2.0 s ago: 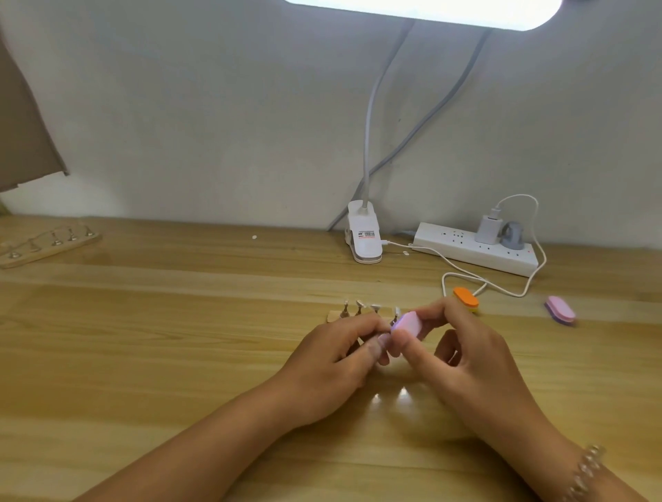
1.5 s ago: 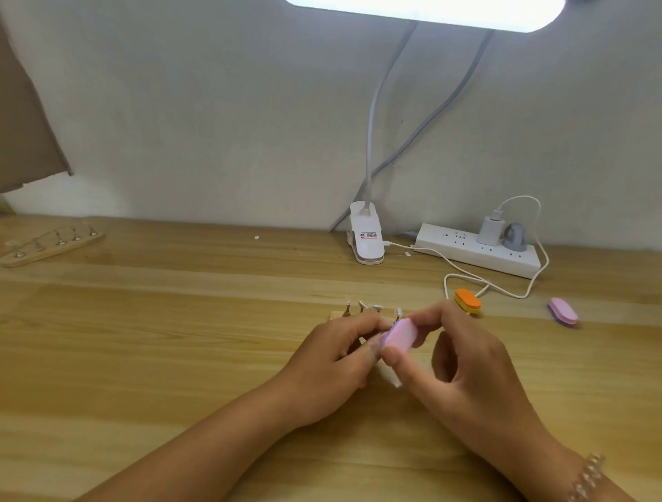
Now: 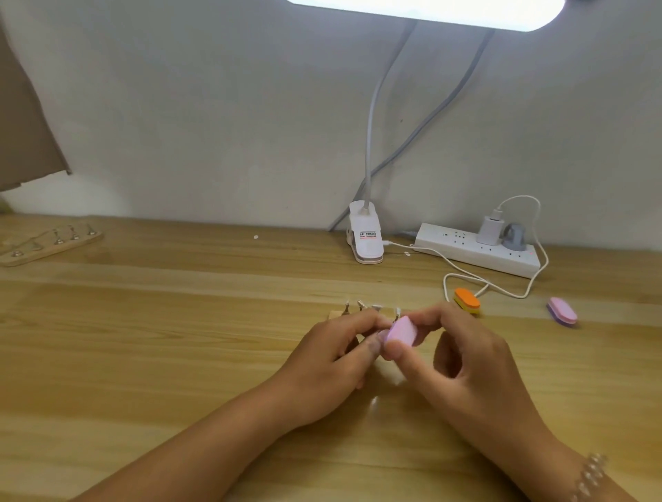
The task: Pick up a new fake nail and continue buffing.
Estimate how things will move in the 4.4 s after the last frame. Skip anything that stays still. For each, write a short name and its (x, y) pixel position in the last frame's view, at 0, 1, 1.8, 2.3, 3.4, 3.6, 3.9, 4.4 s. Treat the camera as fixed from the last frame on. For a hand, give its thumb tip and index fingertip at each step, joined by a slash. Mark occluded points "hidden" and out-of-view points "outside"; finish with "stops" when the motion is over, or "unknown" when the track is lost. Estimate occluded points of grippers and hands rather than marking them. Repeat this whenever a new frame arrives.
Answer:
pink and purple nail buffer: (400, 332) (400, 333) (422, 319) (418, 315) (392, 339) (407, 322) stops
right hand: (387, 343)/(402, 332) (383, 345)/(406, 336) (399, 335)/(418, 328) (409, 327)/(415, 319) (379, 362)/(393, 331) (387, 340)/(406, 325) (387, 339)/(405, 320) (391, 341)/(408, 325)

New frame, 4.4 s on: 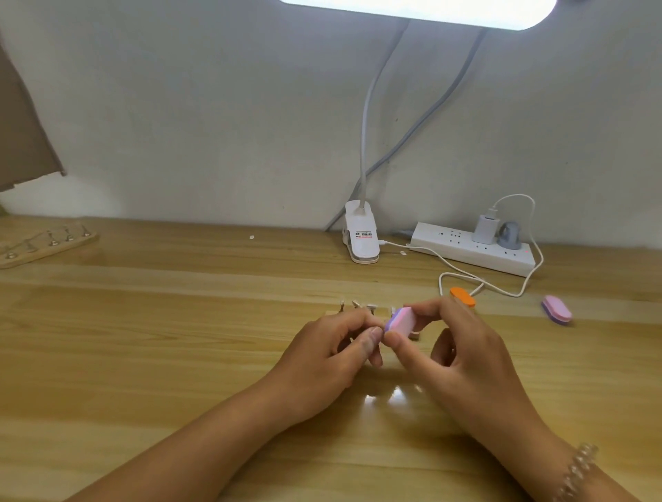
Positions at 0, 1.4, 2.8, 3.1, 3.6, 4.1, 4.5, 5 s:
pink and purple nail buffer: (401, 322) (391, 333) (382, 343) (381, 340) (397, 326) (399, 325) (400, 324) (395, 328)
right hand: (385, 340)/(403, 324) (375, 352)/(397, 331) (367, 363)/(386, 338) (368, 362)/(387, 337) (379, 344)/(398, 329) (380, 343)/(400, 329) (385, 343)/(402, 328) (377, 346)/(397, 328)

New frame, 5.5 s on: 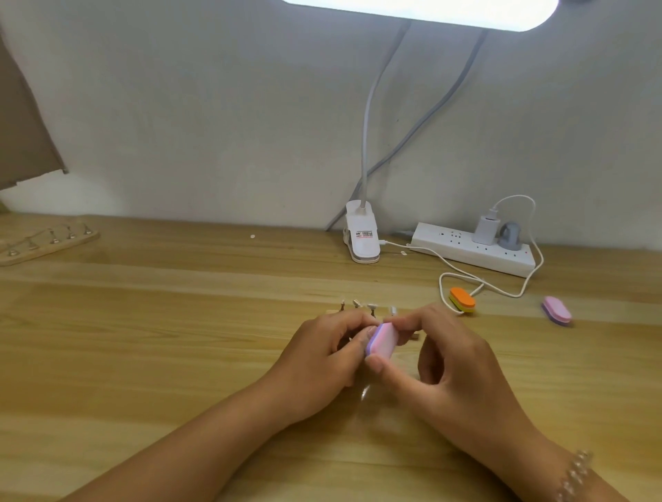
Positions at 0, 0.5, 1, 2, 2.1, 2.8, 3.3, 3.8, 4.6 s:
pink and purple nail buffer: (383, 340) (394, 329) (399, 324) (413, 317) (404, 326) (384, 345) (393, 327) (383, 348) (399, 325)
right hand: (369, 362)/(386, 338) (375, 351)/(394, 332) (384, 345)/(402, 328) (394, 338)/(417, 317) (381, 346)/(408, 325) (372, 368)/(389, 338) (380, 353)/(392, 315) (372, 375)/(382, 335) (382, 348)/(399, 322)

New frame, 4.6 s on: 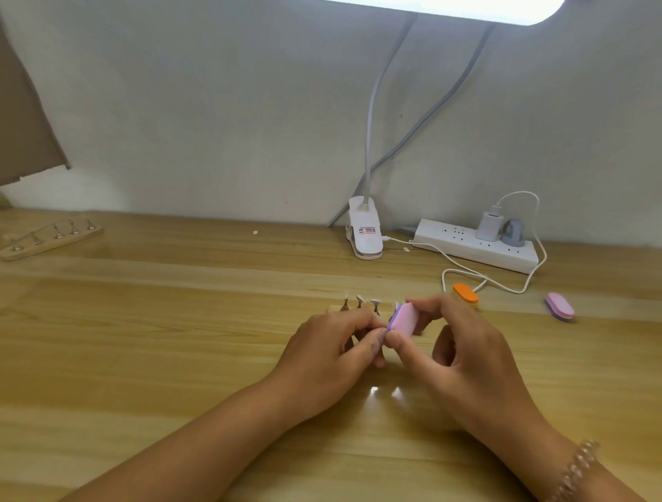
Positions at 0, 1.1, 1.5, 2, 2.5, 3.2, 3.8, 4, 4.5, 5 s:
pink and purple nail buffer: (403, 320) (428, 301) (391, 324) (407, 314) (388, 331) (408, 315) (402, 322) (399, 328) (408, 316) (399, 324)
left hand: (383, 332)/(391, 346) (371, 321)/(387, 330) (373, 325)/(387, 337) (381, 328)/(398, 336) (378, 324)/(391, 334) (382, 331)/(393, 336) (390, 339)/(393, 338) (384, 329)/(391, 334) (383, 325)/(395, 335) (381, 328)/(396, 332)
right hand: (387, 343)/(404, 316) (416, 308)/(425, 303) (384, 341)/(390, 319) (397, 322)/(403, 315) (381, 349)/(393, 324) (395, 324)/(406, 322) (382, 338)/(402, 318) (382, 340)/(400, 326) (394, 325)/(409, 318) (388, 336)/(401, 323)

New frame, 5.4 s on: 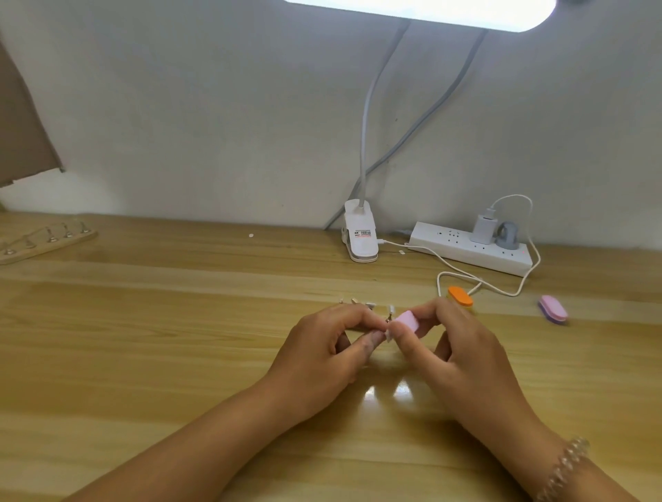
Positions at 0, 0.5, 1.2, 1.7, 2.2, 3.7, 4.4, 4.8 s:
pink and purple nail buffer: (405, 322) (382, 340) (401, 323) (402, 318) (406, 321) (406, 319) (382, 339) (395, 328)
right hand: (394, 331)/(405, 327) (368, 360)/(388, 331) (382, 339)/(404, 325) (387, 331)/(403, 324) (390, 331)/(412, 330) (388, 333)/(406, 320) (371, 357)/(386, 331) (377, 343)/(400, 329)

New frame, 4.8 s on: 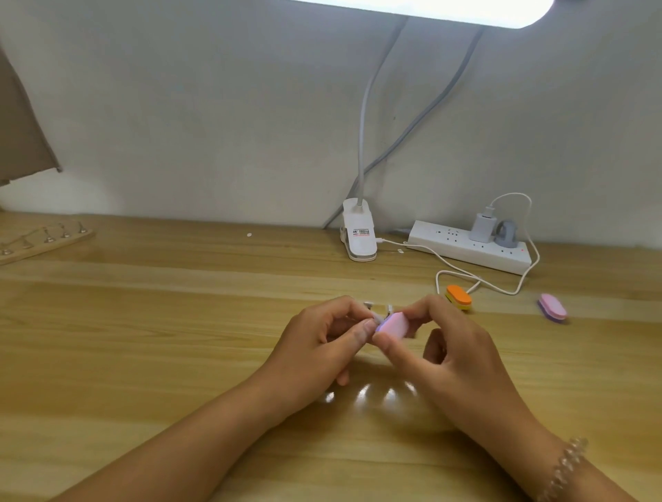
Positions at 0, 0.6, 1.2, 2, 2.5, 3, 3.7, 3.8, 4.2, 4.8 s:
pink and purple nail buffer: (392, 327) (403, 319) (398, 320) (383, 336) (394, 329) (401, 325) (413, 308) (417, 303) (386, 334) (432, 343)
left hand: (370, 324)/(377, 331) (382, 338)/(387, 342) (377, 330)/(384, 336) (380, 337)/(389, 340) (386, 347)/(392, 343) (390, 342)/(389, 339) (377, 329)/(384, 330) (379, 326)/(385, 327) (369, 329)/(382, 331) (381, 327)/(381, 330)
right hand: (374, 343)/(397, 328) (386, 331)/(403, 322) (380, 332)/(400, 325) (370, 353)/(389, 338) (379, 347)/(394, 334) (383, 331)/(402, 334) (407, 318)/(409, 312) (406, 313)/(412, 304) (371, 349)/(382, 324) (436, 330)/(420, 352)

